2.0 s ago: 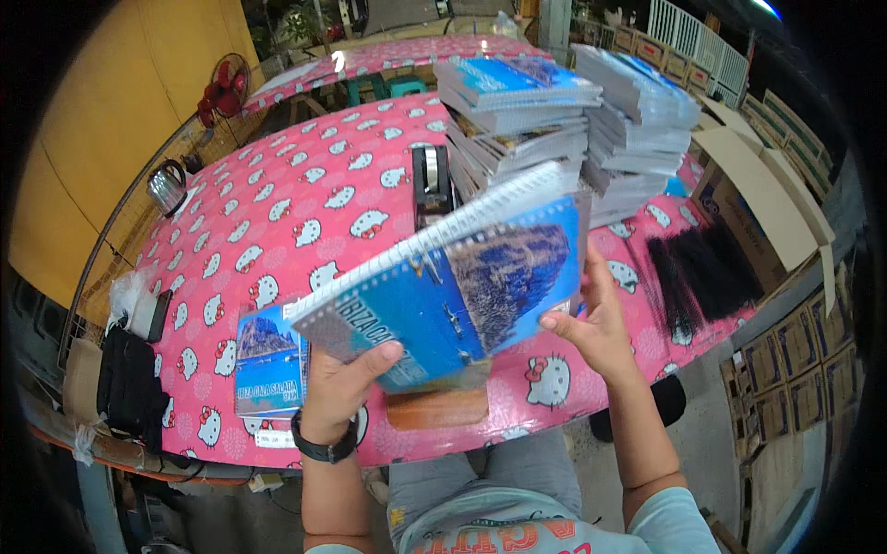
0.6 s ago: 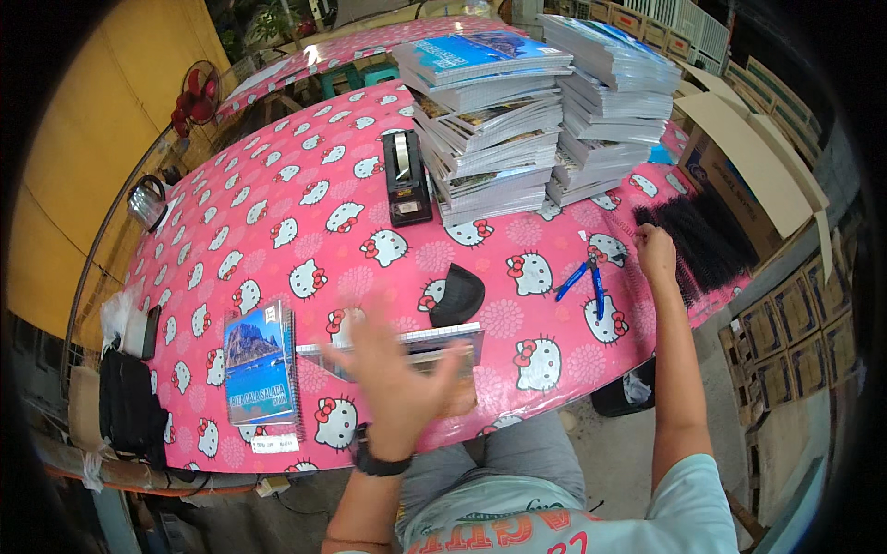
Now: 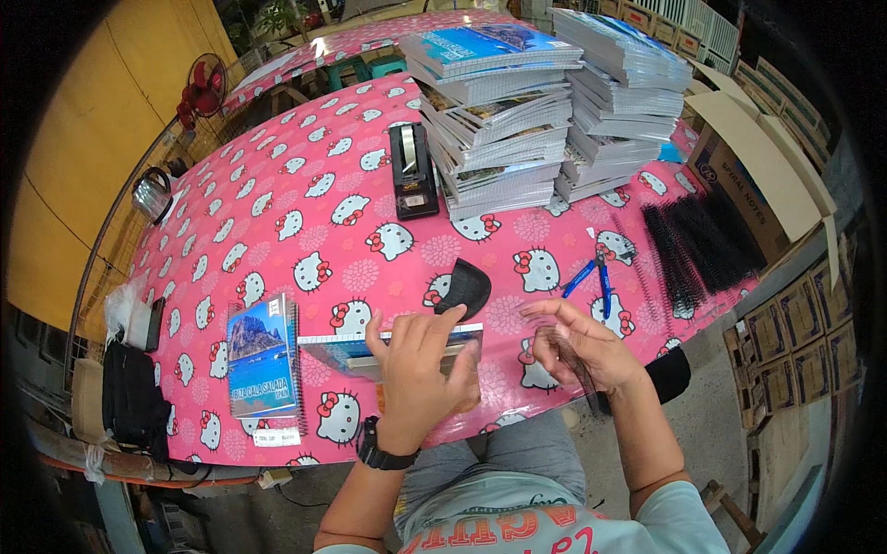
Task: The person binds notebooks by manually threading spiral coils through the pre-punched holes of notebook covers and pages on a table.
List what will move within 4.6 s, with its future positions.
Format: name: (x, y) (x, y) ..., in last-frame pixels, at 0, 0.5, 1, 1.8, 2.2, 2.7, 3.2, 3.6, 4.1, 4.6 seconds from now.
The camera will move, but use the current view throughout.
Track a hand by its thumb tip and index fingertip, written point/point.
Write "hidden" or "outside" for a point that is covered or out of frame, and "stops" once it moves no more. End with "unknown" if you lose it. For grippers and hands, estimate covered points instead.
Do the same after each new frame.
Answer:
blue Ibiza notebook: (363, 348) (366, 350) (361, 351) (367, 350) (374, 355) (365, 344) (363, 348) (361, 354) (368, 352) (385, 344)
black curved rubbing pad: (466, 288) (466, 288) (466, 288) (466, 288) (466, 288) (463, 290) (538, 320) (510, 322) (494, 336) (453, 331)
black spiral coil: (582, 374) (581, 521) (562, 394) (536, 347) (534, 355) (535, 366) (535, 378) (514, 358) (542, 355) (489, 357)
left hand: (472, 349)/(462, 317) (448, 374)/(449, 343) (469, 353)/(470, 333) (479, 365)/(478, 348) (491, 366)/(487, 347) (498, 372)/(494, 350) (503, 358)/(497, 337) (470, 360)/(464, 325) (462, 362)/(435, 303) (377, 346)/(320, 310)
right hand: (561, 318)/(524, 315) (516, 514)/(498, 522) (552, 398)/(529, 386) (515, 365)/(505, 344) (519, 355)/(501, 323) (476, 312)/(456, 282) (567, 307)/(517, 308) (560, 324)/(508, 319) (508, 338)/(483, 322) (480, 332)/(461, 310)

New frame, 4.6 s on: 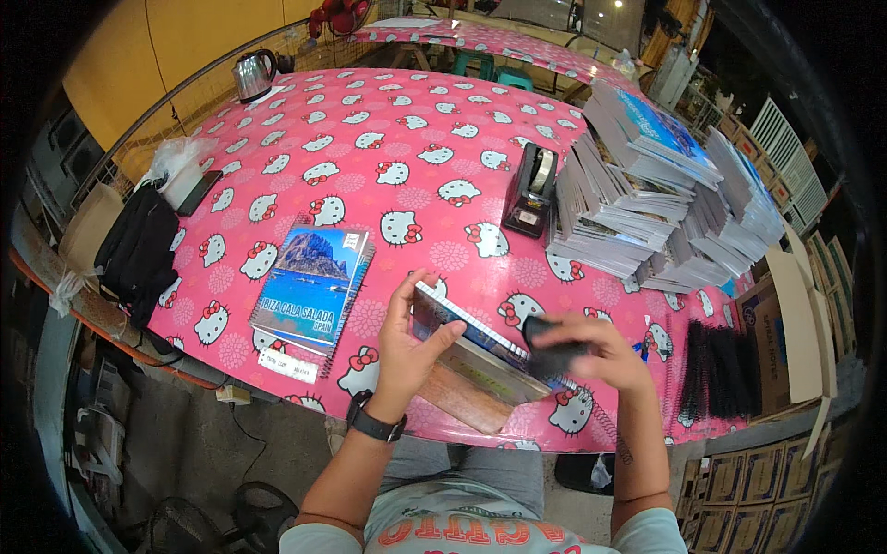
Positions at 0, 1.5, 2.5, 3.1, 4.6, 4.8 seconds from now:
blue Ibiza notebook: (471, 330) (517, 349) (528, 378) (274, 282) (330, 289) (330, 289)
blue Ibiza notebook: (663, 133) (663, 133) (663, 133) (663, 133) (541, 313) (530, 321)
black curved rubbing pad: (553, 348) (527, 316) (527, 305) stops
wooden binding stand: (474, 384) (474, 384) (474, 384) (470, 377) (490, 372) (490, 372)
black spiral coil: (561, 382) (537, 352) (544, 353) (315, 288) hidden hidden
left hand: (463, 328)/(420, 268) (447, 309)/(452, 286) (527, 355)/(530, 339) (296, 152)/(291, 167) (489, 311)/(505, 269) (473, 306)/(481, 281)
right hand: (575, 358)/(548, 332) (539, 329)/(541, 295) (530, 361)/(550, 345) (524, 395)/(532, 341) (591, 356)/(599, 336) (564, 372)/(565, 356)

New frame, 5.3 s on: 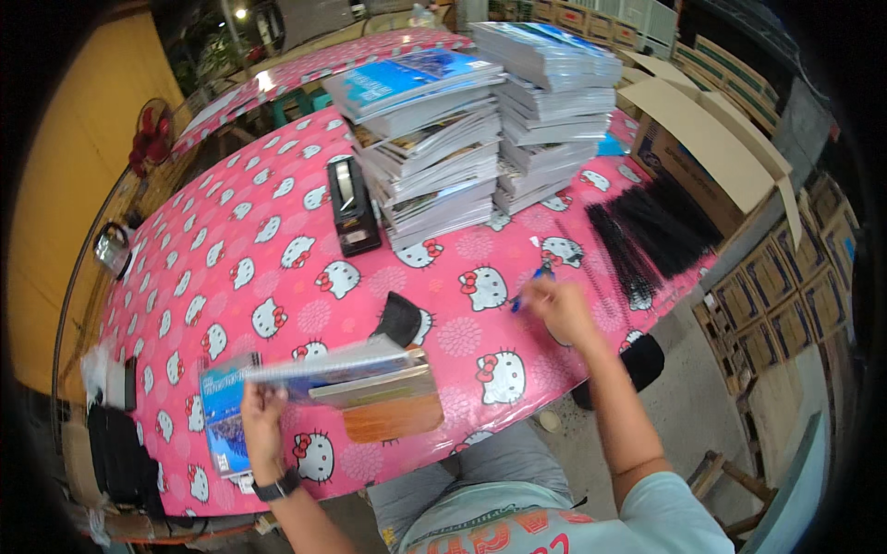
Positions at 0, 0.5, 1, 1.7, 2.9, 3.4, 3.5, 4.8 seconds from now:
blue Ibiza notebook: (333, 368) (363, 366) (320, 375) (313, 379) (326, 375) (320, 377) (320, 380) (364, 363)
black curved rubbing pad: (399, 319) (399, 319) (399, 319) (399, 319) (409, 307) (431, 316) (433, 317) (390, 322)
black spiral coil: hidden hidden (486, 340) (478, 327) (489, 352) (487, 352) (497, 362) (446, 331)
left hand: (281, 389)/(272, 368) (333, 356)/(281, 325) (426, 351)/(411, 331) (412, 365)/(405, 351) (435, 369)/(431, 351) (433, 364)/(421, 342) (426, 365)/(415, 344) (321, 373)/(259, 350)
right hand: (534, 298)/(531, 289) (586, 247)/(583, 221) (465, 344)/(450, 332) (450, 348)/(434, 339) (416, 317)/(412, 279) (443, 324)/(416, 308) (453, 321)/(420, 310) (404, 318)/(385, 320)

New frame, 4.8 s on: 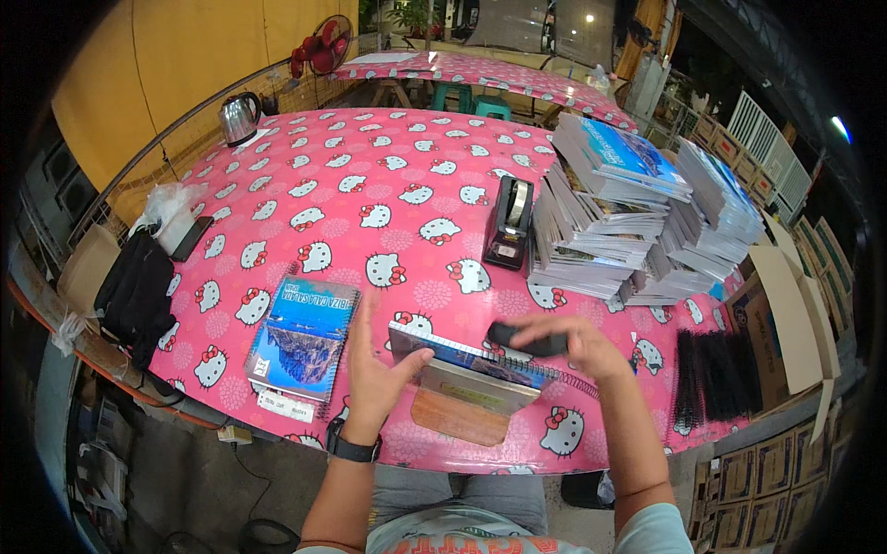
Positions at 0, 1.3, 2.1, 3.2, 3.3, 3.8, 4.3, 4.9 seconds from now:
blue Ibiza notebook: (468, 360) (488, 365) (498, 366) (441, 316) (351, 285) (300, 342) (295, 331) (340, 332)
blue Ibiza notebook: (628, 155) (628, 155) (628, 155) (628, 155) (628, 155) (628, 155) (628, 155) (546, 261)
black curved rubbing pad: (528, 338) (484, 327) (543, 348) stops
black spiral coil: (534, 368) (507, 361) (509, 354) (430, 278) hidden hidden hidden hidden
black spiral coil: (534, 368) (510, 363) (512, 354) (442, 274) (313, 241) (344, 350) (337, 341) (378, 334)
left hand: (433, 348)/(386, 296) (436, 346)/(421, 312) (476, 354)/(472, 329) (338, 301)/(351, 303) (255, 306)/(267, 302) (248, 375)/(238, 373) (339, 401)/(330, 349) (499, 291)/(502, 254)
right hand: (553, 341)/(515, 334) (493, 338)/(476, 327) (521, 366)/(526, 326) (543, 354)/(567, 295) (559, 373)/(575, 318) (521, 405)/(529, 368) (616, 253)/(618, 227) (545, 344)/(543, 317)

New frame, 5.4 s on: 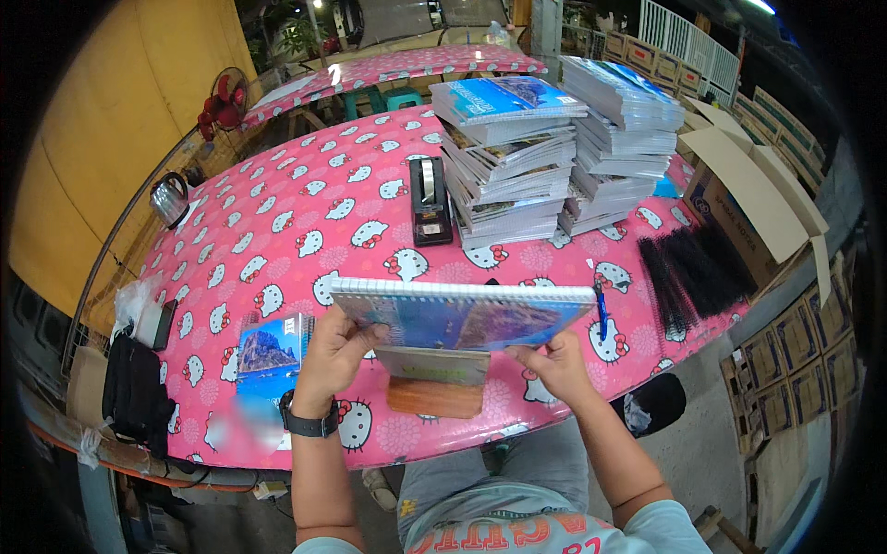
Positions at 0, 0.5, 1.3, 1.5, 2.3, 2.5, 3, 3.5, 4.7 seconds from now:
blue Ibiza notebook: (464, 313) (391, 341) (422, 345) (378, 334) (375, 338) (382, 339) (385, 339) (389, 339) (393, 347)
black curved rubbing pad: (492, 283) (492, 283) (492, 283) (499, 306) (505, 302) stops
black spiral coil: hidden hidden hidden hidden (527, 358) (552, 360) (554, 346) (567, 341) (540, 354)
left hand: (380, 329)/(381, 305) (349, 358)/(339, 324) (434, 337)/(400, 303) (487, 350)/(469, 314) (464, 351)/(468, 339) (474, 355)/(478, 343) (475, 353)/(478, 341) (477, 354)/(481, 343) (475, 371)/(478, 364)
right hand: (511, 353)/(508, 333) (576, 302)/(575, 295) (578, 301)/(572, 270) (541, 346)/(516, 300) (489, 357)/(484, 339) (495, 355)/(489, 339) (495, 354)/(492, 340) (498, 360)/(489, 343) (514, 370)/(504, 356)

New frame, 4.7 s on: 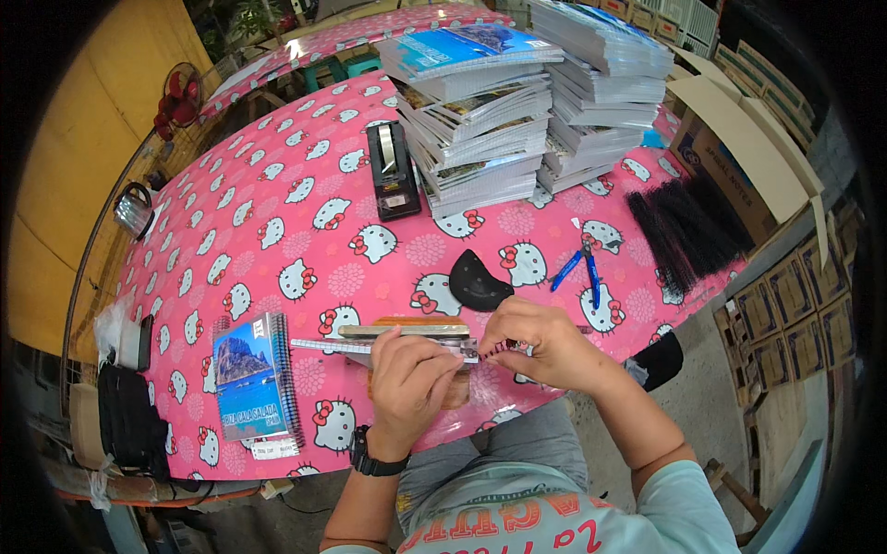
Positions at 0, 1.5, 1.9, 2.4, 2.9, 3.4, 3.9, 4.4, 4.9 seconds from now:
blue Ibiza notebook: (358, 350) (356, 335) (354, 335) (361, 336) (407, 341) (397, 350) (403, 333) stops
black curved rubbing pad: (477, 283) (495, 284) (513, 294) (526, 308) (491, 289) (479, 292) (458, 285) (429, 284) (397, 302)
black spiral coil: (524, 342) (546, 362) (533, 354) (556, 339) (546, 358) (512, 344) (481, 333) (439, 329) (421, 329)
left hand: (453, 366)/(455, 360) (482, 359)/(473, 339) (482, 350)/(473, 335) (484, 340)/(469, 324) (439, 351)/(421, 332) (404, 337)/(346, 292) (347, 326)/(323, 302) (348, 321)/(327, 297) (342, 327)/(324, 303)
right hand: (497, 362)/(483, 349) (509, 324)/(477, 272) (515, 330)/(503, 281) (565, 298)/(504, 300) (512, 321)/(489, 298) (492, 313)/(476, 290) (462, 307)/(451, 280) (433, 293)/(418, 287) (400, 310)/(389, 295)

